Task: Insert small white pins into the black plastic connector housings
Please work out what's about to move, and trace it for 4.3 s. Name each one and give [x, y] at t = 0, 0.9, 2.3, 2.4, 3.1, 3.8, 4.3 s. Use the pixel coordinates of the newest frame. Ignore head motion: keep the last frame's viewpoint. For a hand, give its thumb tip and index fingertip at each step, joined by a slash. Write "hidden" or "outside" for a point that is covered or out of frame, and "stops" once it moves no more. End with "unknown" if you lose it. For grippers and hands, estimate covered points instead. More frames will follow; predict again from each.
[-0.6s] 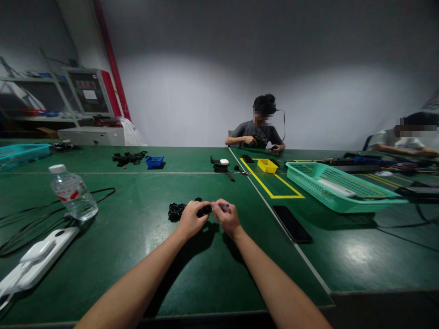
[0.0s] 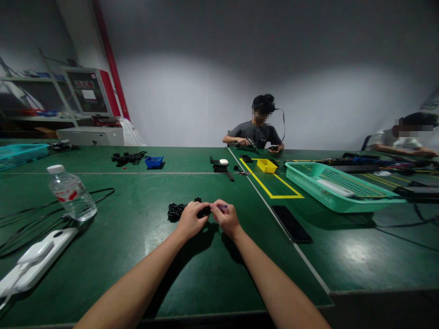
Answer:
purple-handled insertion tool: [222, 207] [220, 211] [220, 210] [220, 210] [240, 199] stops
black plastic connector housing: [204, 211] [203, 212] [203, 211] [202, 210] [202, 208] [206, 219] [208, 220]
left hand: [206, 215]/[211, 206] [207, 215]/[211, 207] [207, 213]/[210, 205] [207, 212]/[209, 204] [207, 211]/[208, 202] [211, 225]/[212, 215] [213, 225]/[214, 213]
right hand: [211, 205]/[212, 213] [208, 209]/[212, 218] [209, 207]/[212, 217] [210, 207]/[212, 216] [232, 191]/[232, 201] stops

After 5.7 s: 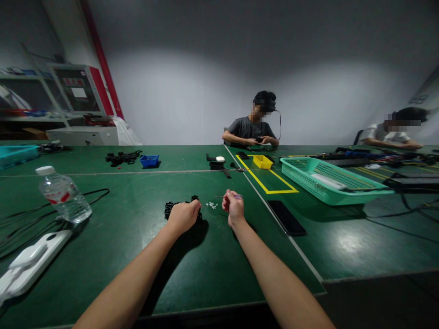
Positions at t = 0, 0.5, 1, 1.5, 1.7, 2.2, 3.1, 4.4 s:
purple-handled insertion tool: [235, 196] [235, 197] [235, 197] [235, 196] [234, 196] [228, 198] hidden [223, 193]
black plastic connector housing: hidden hidden hidden hidden [195, 202] [199, 194] [209, 220] [212, 222]
left hand: [200, 206]/[197, 209] [199, 205]/[196, 208] [194, 202]/[194, 200] [196, 199]/[194, 201] [197, 197]/[195, 203] [202, 198]/[200, 197] [211, 222]/[210, 222] [213, 225]/[211, 223]
right hand: [226, 190]/[227, 198] [226, 189]/[227, 198] [226, 190]/[227, 198] [227, 189]/[228, 198] [226, 189]/[227, 198] [220, 193]/[219, 198] [214, 209]/[216, 205] [216, 204]/[216, 204]

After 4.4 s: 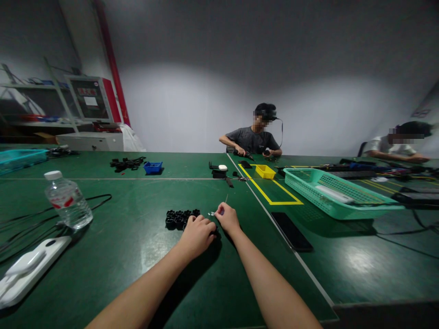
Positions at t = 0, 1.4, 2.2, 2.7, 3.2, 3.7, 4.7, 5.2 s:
purple-handled insertion tool: [226, 203] [224, 213] [219, 215] [221, 209] [221, 210] [221, 213] stops
small white pin: [213, 214] [210, 214] [209, 217] [208, 214] [206, 211] [209, 213] [204, 208] [204, 209]
left hand: [214, 236]/[213, 234] [210, 223]/[213, 215] [209, 218]/[210, 221] [205, 214]/[207, 215] [204, 212]/[204, 212] [206, 214]/[207, 214] [200, 207]/[202, 205] [200, 208]/[203, 205]
right hand: [218, 214]/[217, 214] [210, 215]/[218, 214] [207, 219]/[216, 216] [217, 200]/[213, 208] [223, 198]/[220, 209] [222, 199]/[220, 210] [209, 213]/[214, 212] [207, 216]/[211, 213]

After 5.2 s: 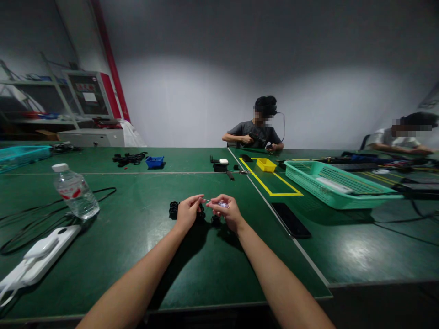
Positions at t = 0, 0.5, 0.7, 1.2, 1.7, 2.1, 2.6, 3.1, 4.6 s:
purple-handled insertion tool: [222, 204] [222, 203] [222, 203] [221, 203] [221, 204] [221, 203] [221, 204] [227, 201] [233, 199]
black plastic connector housing: [215, 219] [215, 219] [215, 219] [215, 219] [215, 219] [215, 219] [215, 219] [215, 219] [210, 212]
left hand: [202, 199]/[205, 196] [202, 199]/[205, 196] [201, 198]/[204, 195] [201, 198]/[203, 197] [201, 199]/[204, 197] [201, 198]/[203, 195] [201, 198]/[203, 195] [206, 204]/[209, 197] [212, 216]/[212, 208]
right hand: [209, 206]/[213, 204] [211, 201]/[216, 203] [212, 199]/[218, 203] [209, 204]/[214, 203] [208, 206]/[212, 204] [210, 201]/[215, 203] [210, 202]/[215, 203] [217, 194]/[220, 200] [223, 189]/[224, 200]

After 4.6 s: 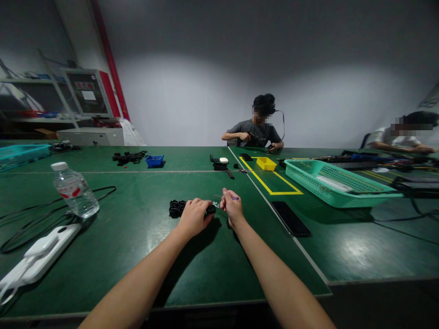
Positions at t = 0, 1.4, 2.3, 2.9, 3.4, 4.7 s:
purple-handled insertion tool: [233, 197] [224, 205] stops
right hand: [223, 188]/[224, 199] [212, 196]/[214, 210] [211, 200]/[209, 206] [211, 200]/[209, 203] stops

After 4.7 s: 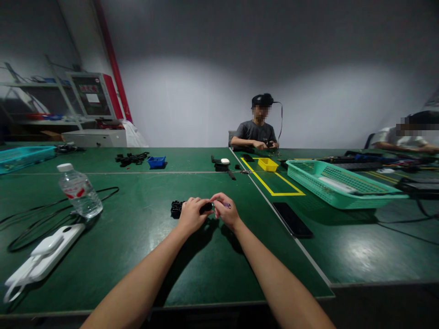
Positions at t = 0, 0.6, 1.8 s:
purple-handled insertion tool: [226, 206] [227, 204] [239, 197]
right hand: [213, 201]/[212, 201] [214, 196]/[216, 205] [235, 186]/[233, 198]

